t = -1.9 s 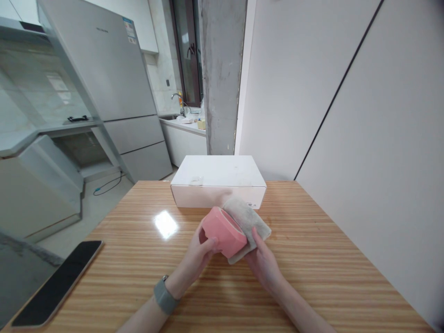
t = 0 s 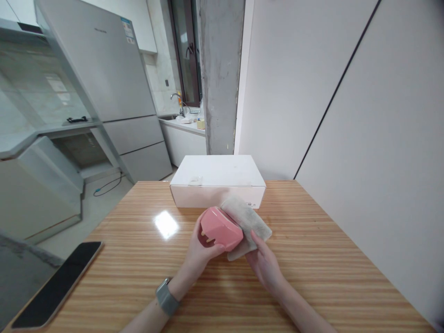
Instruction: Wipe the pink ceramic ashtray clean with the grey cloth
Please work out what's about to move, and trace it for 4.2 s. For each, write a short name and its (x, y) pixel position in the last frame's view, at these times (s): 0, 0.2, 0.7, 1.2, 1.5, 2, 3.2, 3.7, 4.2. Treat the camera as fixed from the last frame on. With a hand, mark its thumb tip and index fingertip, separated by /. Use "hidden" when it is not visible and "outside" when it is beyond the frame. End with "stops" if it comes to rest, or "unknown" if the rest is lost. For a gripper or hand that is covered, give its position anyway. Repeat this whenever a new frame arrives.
left hand: (225, 244)/(210, 210) (227, 246)/(209, 209) (221, 238)/(207, 209) (222, 235)/(207, 211) (213, 226)/(207, 211) (230, 248)/(209, 209) (230, 252)/(211, 211) (233, 250)/(207, 209) (223, 243)/(208, 210)

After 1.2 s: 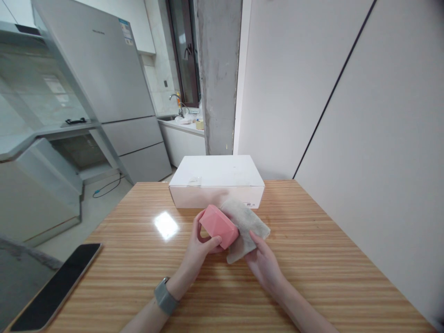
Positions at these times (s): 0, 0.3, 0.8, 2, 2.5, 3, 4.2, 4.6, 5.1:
pink ceramic ashtray: (219, 227) (221, 226) (223, 231) (225, 234) (221, 230) (223, 233) (224, 234) (221, 231) (221, 232)
left hand: (221, 236)/(206, 211) (213, 227)/(207, 212) (230, 248)/(209, 209) (229, 253)/(210, 211) (232, 250)/(206, 210) (223, 243)/(207, 211) (221, 243)/(213, 213) (229, 247)/(208, 209) (211, 226)/(207, 210)

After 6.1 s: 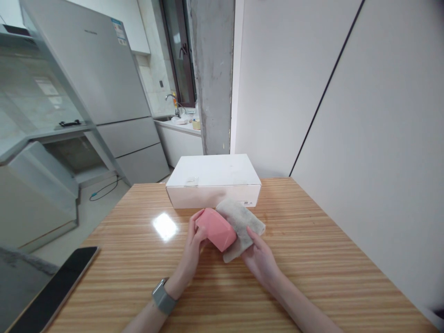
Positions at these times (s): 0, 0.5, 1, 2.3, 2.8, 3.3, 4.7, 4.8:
left hand: (208, 226)/(204, 212) (213, 229)/(213, 218) (225, 243)/(204, 208) (206, 232)/(203, 211) (209, 229)/(211, 217) (214, 233)/(209, 215) (207, 225)/(203, 214) (208, 227)/(203, 213)
right hand: (247, 225)/(237, 220) (248, 227)/(238, 222) (247, 227)/(236, 221) (252, 223)/(245, 218) (237, 237)/(232, 224) (237, 239)/(230, 229) unknown

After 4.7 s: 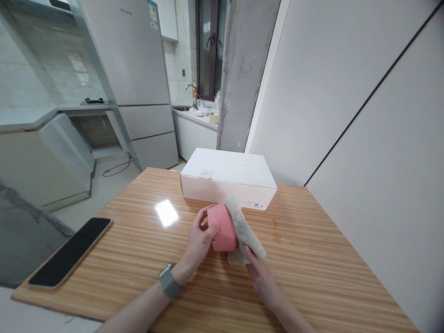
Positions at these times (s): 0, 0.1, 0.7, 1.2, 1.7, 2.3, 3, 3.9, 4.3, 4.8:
pink ceramic ashtray: (222, 228) (222, 226) (220, 223) (225, 225) (223, 223) (220, 221) (230, 225) (274, 238) (290, 228) (291, 229)
grey cloth: (244, 233) (244, 233) (244, 236) (247, 235) (250, 232) (304, 301) (331, 330) stops
left hand: (219, 220)/(215, 208) (220, 222)/(215, 207) (222, 230)/(213, 204) (228, 231)/(215, 204) (224, 223)/(213, 206) (225, 222)/(211, 205) (237, 241)/(223, 204) (254, 247)/(258, 223) (225, 238)/(231, 229) (214, 237)/(220, 230)

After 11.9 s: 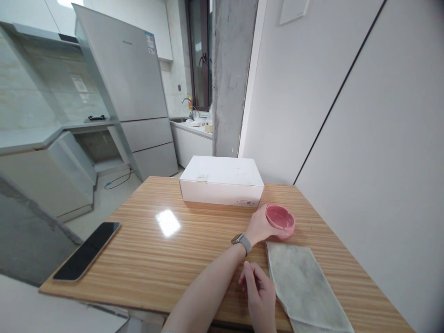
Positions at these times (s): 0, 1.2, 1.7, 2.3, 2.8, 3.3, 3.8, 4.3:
pink ceramic ashtray: (280, 220) (166, 212) stops
grey cloth: (305, 287) (305, 287) (304, 285) (251, 276) (162, 263) (153, 259) (145, 262) (145, 262)
left hand: (289, 237)/(278, 210) (171, 216)/(157, 202) (171, 216)/(151, 198) (236, 290)/(234, 245) (156, 250)/(148, 234) (143, 247)/(135, 235) (223, 263)/(224, 273) (224, 266)/(226, 276)
right hand: (246, 265)/(243, 286) (243, 268)/(240, 290) (301, 262)/(299, 244) (259, 260)/(267, 258) (251, 260)/(249, 258) (251, 263)/(250, 265) (234, 265)/(234, 273) (231, 269)/(231, 278)

